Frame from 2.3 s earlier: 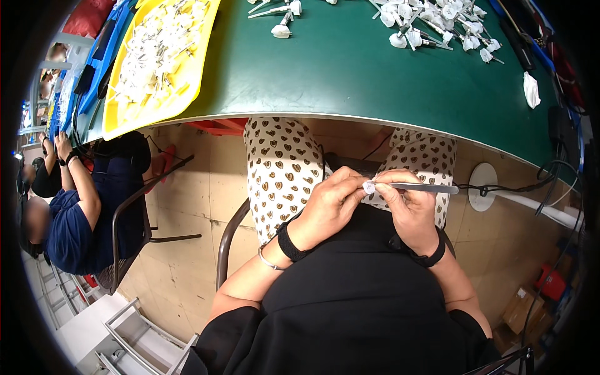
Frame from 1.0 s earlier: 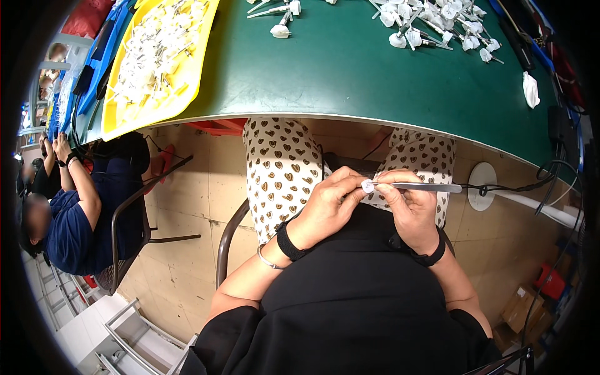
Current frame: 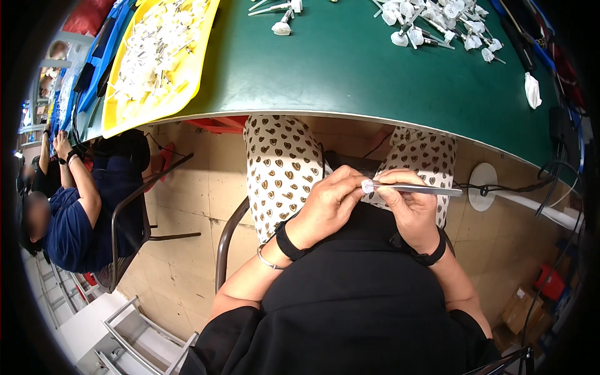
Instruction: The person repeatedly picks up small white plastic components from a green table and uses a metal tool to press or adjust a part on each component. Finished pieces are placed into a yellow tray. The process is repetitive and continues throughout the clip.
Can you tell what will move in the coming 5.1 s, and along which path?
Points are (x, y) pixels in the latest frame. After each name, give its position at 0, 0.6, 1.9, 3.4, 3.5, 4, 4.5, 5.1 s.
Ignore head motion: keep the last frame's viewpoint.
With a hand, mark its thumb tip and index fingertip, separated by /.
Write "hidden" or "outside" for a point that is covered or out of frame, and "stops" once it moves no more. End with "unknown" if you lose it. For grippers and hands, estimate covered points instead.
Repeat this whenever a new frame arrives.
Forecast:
white plastic component with stem: (281, 28) (281, 28) (281, 28) (289, 42) (306, 46) (320, 37) (369, 161) (366, 179)
left hand: (364, 191)/(370, 182) (362, 192)/(370, 182) (364, 190)/(372, 180) (269, 41)/(295, 34) (288, 43)/(304, 39) (311, 42)/(310, 26) (367, 183)/(372, 160) (362, 186)/(364, 179)
right hand: (378, 188)/(379, 182) (378, 184)/(376, 181) (388, 187)/(390, 177) (390, 188)/(395, 180) (389, 188)/(393, 180) (388, 189)/(392, 181) (391, 186)/(395, 175) (386, 184)/(388, 174)

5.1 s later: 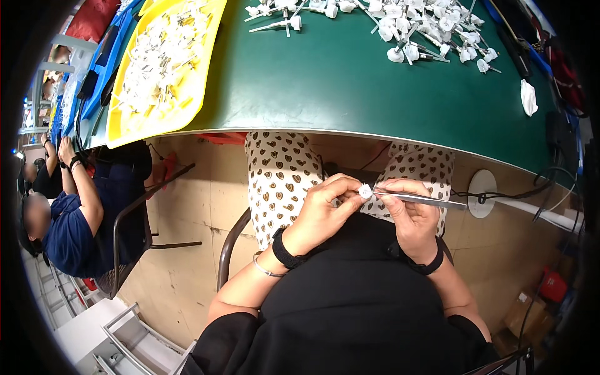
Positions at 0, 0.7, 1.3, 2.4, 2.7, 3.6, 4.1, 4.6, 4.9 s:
right hand: (384, 196)/(386, 186) (379, 196)/(379, 190) (378, 197)/(378, 190) (379, 200)/(381, 193) (380, 200)/(380, 192) (378, 200)/(379, 193) (375, 202)/(377, 198) unknown

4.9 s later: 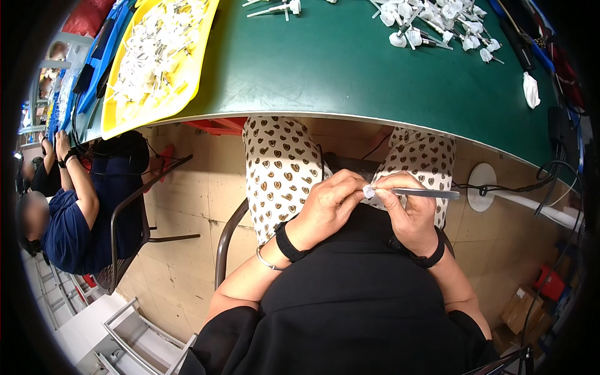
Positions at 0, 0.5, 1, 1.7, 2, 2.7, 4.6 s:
metal tweezers: (417, 192) (412, 202) (420, 193) (417, 190) (419, 189) (413, 194) (430, 194)
white plastic component with stem: (368, 191) (368, 192) (367, 189) (367, 190) (367, 190) (367, 194) (295, 157)
left hand: (363, 194)/(367, 187) (361, 195)/(365, 188) (361, 192)/(365, 185) (360, 191)/(366, 186) (361, 192)/(365, 187) (361, 193)/(365, 188) (281, 143)/(287, 134)
right hand: (378, 190)/(379, 187) (374, 194)/(377, 190) (379, 192)/(382, 182) (379, 188)/(378, 183) (380, 188)/(380, 184) (376, 192)/(379, 188) (390, 191)/(397, 181)

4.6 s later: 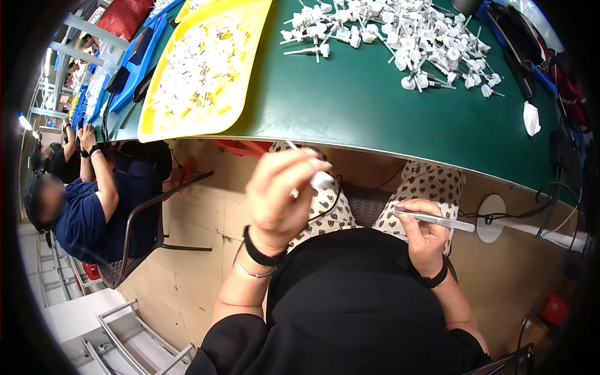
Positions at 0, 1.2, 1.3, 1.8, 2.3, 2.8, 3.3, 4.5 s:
white plastic component with stem: (322, 50) (379, 195) (377, 206) (378, 213) stops
left hand: (308, 166)/(316, 159) (375, 204)/(380, 194) (375, 213)/(378, 205) (376, 217)/(378, 210) stops
right hand: (399, 216)/(405, 207) (406, 215)/(410, 201) (405, 218)/(409, 202) (393, 213)/(393, 205) (391, 212)/(391, 206) stops

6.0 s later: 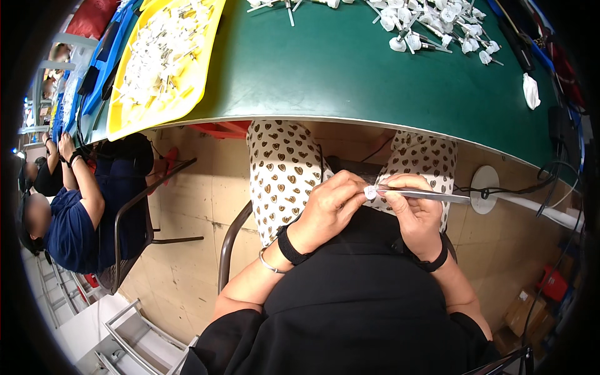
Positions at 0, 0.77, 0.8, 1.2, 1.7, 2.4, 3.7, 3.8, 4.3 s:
metal tweezers: (425, 194) (419, 196) (419, 196) (417, 198) (408, 210) (427, 189) (415, 196) (419, 195) (435, 193)
white plastic component with stem: (370, 192) (370, 194) (370, 194) (370, 195) (365, 195) (190, 126) hidden hidden hidden
white plastic component with stem: hidden hidden hidden hidden hidden outside (285, 7) (299, 12) (368, 185)
left hand: (365, 197)/(368, 190) (366, 197)/(368, 190) (366, 197)/(368, 190) (367, 199)/(369, 191) (364, 200)/(367, 192) (213, 117)/(201, 97) (292, 18)/(281, 16) (305, 20)/(293, 20) (367, 191)/(372, 183)
right hand: (384, 194)/(385, 185) (380, 194)/(379, 189) (380, 194)/(379, 189) (376, 196)/(378, 191) (372, 199)/(373, 193) (390, 189)/(393, 178) (380, 199)/(384, 191) (384, 196)/(387, 187) (402, 195)/(404, 180)

